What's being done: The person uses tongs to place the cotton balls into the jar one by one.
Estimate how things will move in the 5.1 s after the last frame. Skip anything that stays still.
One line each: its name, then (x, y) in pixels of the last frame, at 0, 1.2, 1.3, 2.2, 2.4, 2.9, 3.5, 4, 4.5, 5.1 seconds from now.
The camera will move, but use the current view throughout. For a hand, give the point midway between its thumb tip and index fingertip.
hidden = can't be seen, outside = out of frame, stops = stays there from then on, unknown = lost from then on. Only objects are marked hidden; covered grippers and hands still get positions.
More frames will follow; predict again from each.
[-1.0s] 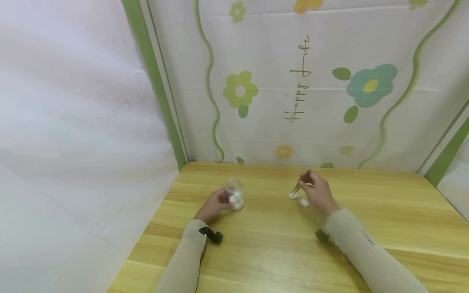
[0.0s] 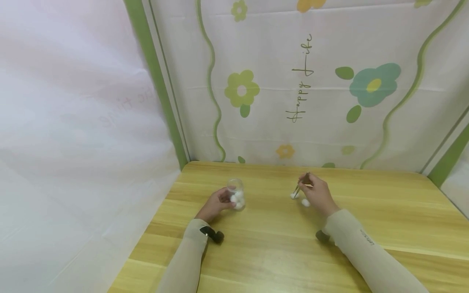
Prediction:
metal tweezers: (300, 186) (301, 185) (301, 186) (302, 181) (302, 180) (303, 177) (301, 173) (297, 169) (291, 167) (280, 165)
white cotton ball: (295, 195) (295, 195) (295, 196) (296, 192) (296, 191) (297, 188) (294, 182) (290, 180) (283, 178) (272, 176)
right hand: (300, 183) (302, 186) (303, 186) (303, 181) (304, 181) (304, 177) (303, 172) (298, 169) (292, 167) (281, 164)

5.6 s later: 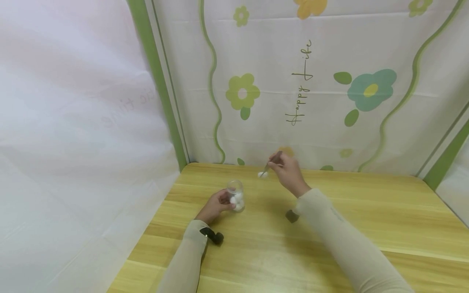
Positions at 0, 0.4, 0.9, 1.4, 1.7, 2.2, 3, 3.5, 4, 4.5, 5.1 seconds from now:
metal tweezers: (270, 164) (263, 164) (258, 164) (252, 165) (250, 167) (245, 170) (244, 175) (246, 176) (249, 173) stops
white cotton ball: (262, 175) (255, 174) (249, 176) (244, 177) (241, 178) (237, 182) (236, 186) stops
right hand: (270, 163) (262, 162) (256, 164) (250, 165) (248, 167) (244, 171) (242, 175) (246, 176) (249, 173) (251, 172) (252, 170)

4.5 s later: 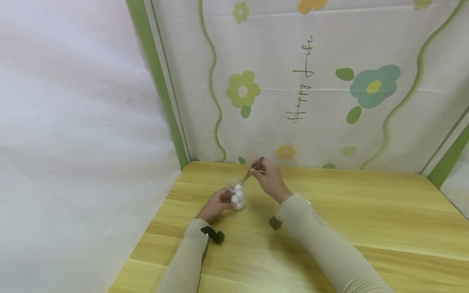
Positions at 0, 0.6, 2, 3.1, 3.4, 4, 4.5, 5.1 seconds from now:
metal tweezers: (251, 171) (252, 169) (266, 171) (283, 180) (290, 182) (300, 185) (308, 187) (318, 188)
right hand: (251, 171) (252, 168) (265, 171) (283, 180) (291, 182) (301, 185) (309, 189) (319, 187)

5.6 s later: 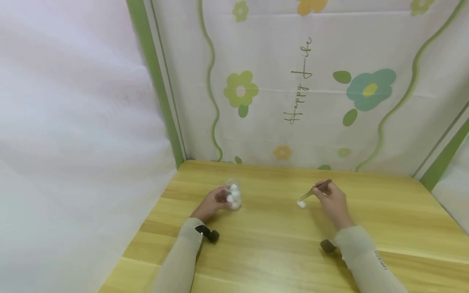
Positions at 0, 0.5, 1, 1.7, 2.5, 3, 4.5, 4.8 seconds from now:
metal tweezers: (314, 190) (314, 191) (313, 193) (313, 194) (313, 193) (315, 188) (294, 172) (288, 170)
white cotton ball: (301, 204) (301, 204) (301, 204) (301, 206) (301, 206) (301, 201) (279, 186) (274, 183)
right hand: (316, 189) (316, 191) (314, 192) (314, 194) (315, 191) (316, 186) (294, 170) (289, 168)

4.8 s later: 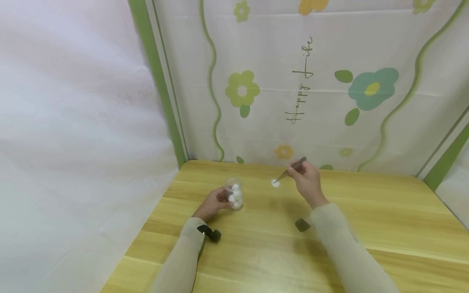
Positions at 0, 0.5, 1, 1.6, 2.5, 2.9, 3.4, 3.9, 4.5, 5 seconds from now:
metal tweezers: (289, 169) (283, 166) (276, 164) (268, 165) (255, 168) (249, 171) (247, 173) (247, 174) (249, 175) (252, 176)
white cotton ball: (276, 183) (268, 179) (261, 178) (253, 179) (240, 182) (236, 185) stops
right hand: (291, 168) (284, 164) (276, 161) (267, 163) (254, 166) (249, 169) (247, 171) (246, 172) (248, 174) (252, 173)

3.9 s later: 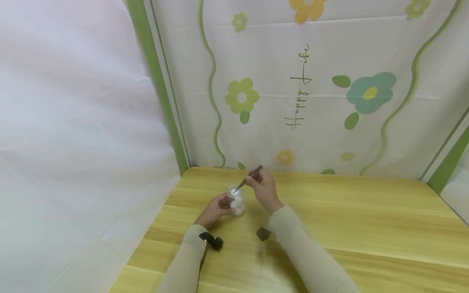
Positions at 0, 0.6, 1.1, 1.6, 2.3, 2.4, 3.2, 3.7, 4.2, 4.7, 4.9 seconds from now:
metal tweezers: (248, 179) (249, 181) (253, 181) (254, 181) (260, 180) (261, 180) (268, 180) (271, 180) (277, 181) (282, 181) (285, 183)
right hand: (247, 177) (249, 179) (253, 178) (254, 179) (260, 178) (261, 179) (267, 178) (271, 178) (276, 179) (281, 178) (284, 180)

